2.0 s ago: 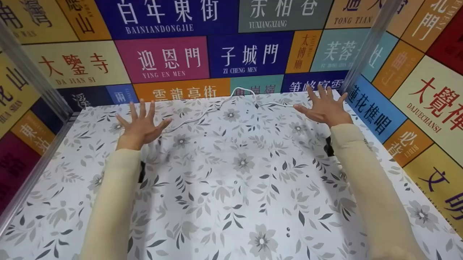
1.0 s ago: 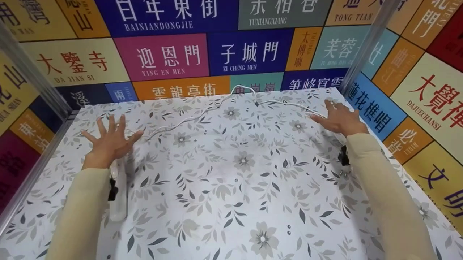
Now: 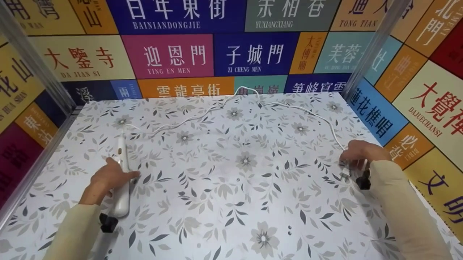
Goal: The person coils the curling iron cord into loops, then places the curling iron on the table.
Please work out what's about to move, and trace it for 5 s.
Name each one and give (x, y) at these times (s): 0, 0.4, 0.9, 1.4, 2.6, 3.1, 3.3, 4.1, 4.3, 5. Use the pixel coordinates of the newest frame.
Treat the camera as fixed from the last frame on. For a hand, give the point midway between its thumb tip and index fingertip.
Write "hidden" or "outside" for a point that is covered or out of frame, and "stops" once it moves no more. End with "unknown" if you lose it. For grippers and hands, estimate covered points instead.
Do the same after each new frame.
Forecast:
white curling iron with cord: (122, 176) (123, 173) (132, 156) (147, 146) (179, 132) (196, 134) (200, 135) (200, 138) (207, 145) (216, 156)
left hand: (127, 161) (128, 162) (141, 152) (157, 142) (188, 127) (205, 129) (210, 130) (210, 135) (214, 143) (223, 153)
right hand: (347, 158) (353, 151) (360, 131) (367, 136) (294, 124) (254, 124) (247, 123) (248, 141) (247, 141) (257, 138)

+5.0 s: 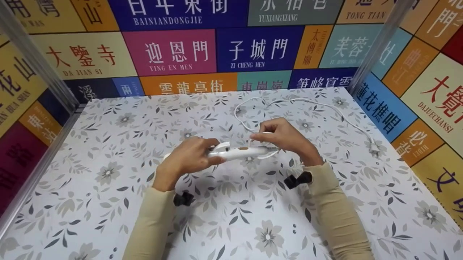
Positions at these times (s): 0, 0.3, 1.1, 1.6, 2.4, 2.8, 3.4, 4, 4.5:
white curling iron with cord: (219, 154) (215, 144) (212, 140) (218, 150) (218, 147) (212, 138) (209, 133) stops
left hand: (226, 152) (221, 142) (219, 139) (224, 149) (224, 147) (220, 137) (216, 129) stops
right hand: (261, 136) (262, 135) (261, 142) (266, 132) (263, 129) (257, 130) (253, 137) (254, 144) (262, 141)

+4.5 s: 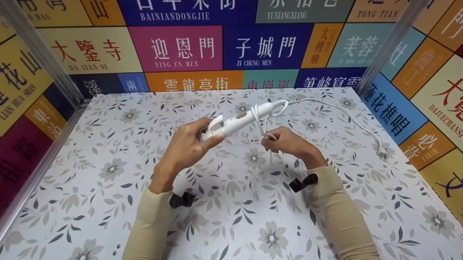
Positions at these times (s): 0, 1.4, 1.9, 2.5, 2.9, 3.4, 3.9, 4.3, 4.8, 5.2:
white curling iron with cord: (216, 132) (228, 152) (223, 141) (217, 134) (218, 135) (220, 139) (223, 146) (224, 149) stops
left hand: (225, 129) (235, 152) (231, 141) (226, 132) (226, 132) (229, 139) (231, 146) (232, 150) stops
right hand: (268, 141) (278, 117) (274, 120) (264, 135) (261, 144) (262, 143) (269, 136) stops

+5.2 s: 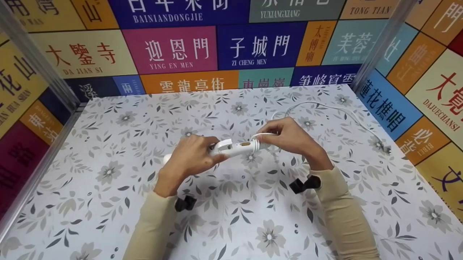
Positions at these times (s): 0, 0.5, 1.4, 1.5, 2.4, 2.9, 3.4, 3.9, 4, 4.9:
white curling iron with cord: (221, 150) (218, 144) (215, 135) (214, 135) (218, 144) (220, 150) (224, 157) (222, 150) (221, 146) (213, 132)
left hand: (226, 151) (223, 144) (223, 133) (223, 133) (226, 142) (229, 151) (231, 157) (227, 150) (226, 148) (220, 130)
right hand: (261, 134) (258, 133) (255, 130) (255, 132) (256, 133) (267, 137) (262, 136) (259, 133) (259, 131) (252, 126)

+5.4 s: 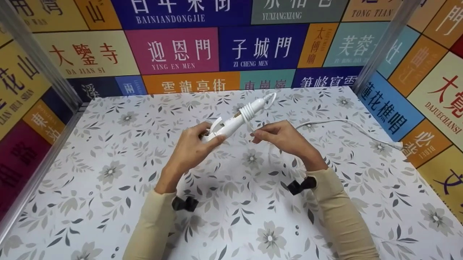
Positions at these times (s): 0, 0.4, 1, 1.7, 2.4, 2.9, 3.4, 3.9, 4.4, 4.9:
white curling iron with cord: (216, 134) (219, 140) (226, 154) (227, 156) (220, 140) (216, 134) (217, 135) (223, 154) (226, 161) (225, 155)
left hand: (226, 131) (229, 136) (234, 154) (234, 155) (227, 138) (224, 132) (226, 134) (232, 156) (233, 162) (231, 155)
right hand: (258, 132) (262, 133) (267, 134) (263, 134) (256, 132) (254, 136) (258, 139) (266, 139) (260, 143) (257, 141)

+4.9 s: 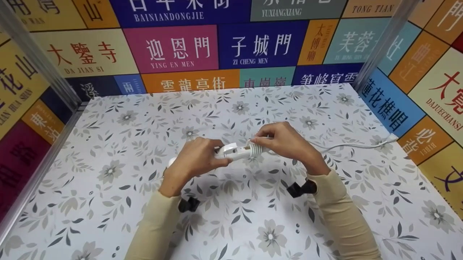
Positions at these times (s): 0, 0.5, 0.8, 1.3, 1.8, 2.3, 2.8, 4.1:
white curling iron with cord: (225, 154) (220, 141) (215, 133) (216, 131) (217, 132) (223, 143) (225, 153) (220, 136)
left hand: (231, 154) (226, 140) (222, 131) (223, 127) (226, 129) (233, 143) (234, 154) (228, 135)
right hand: (256, 139) (253, 132) (252, 131) (251, 137) (258, 134) (266, 130) (261, 135) (253, 128)

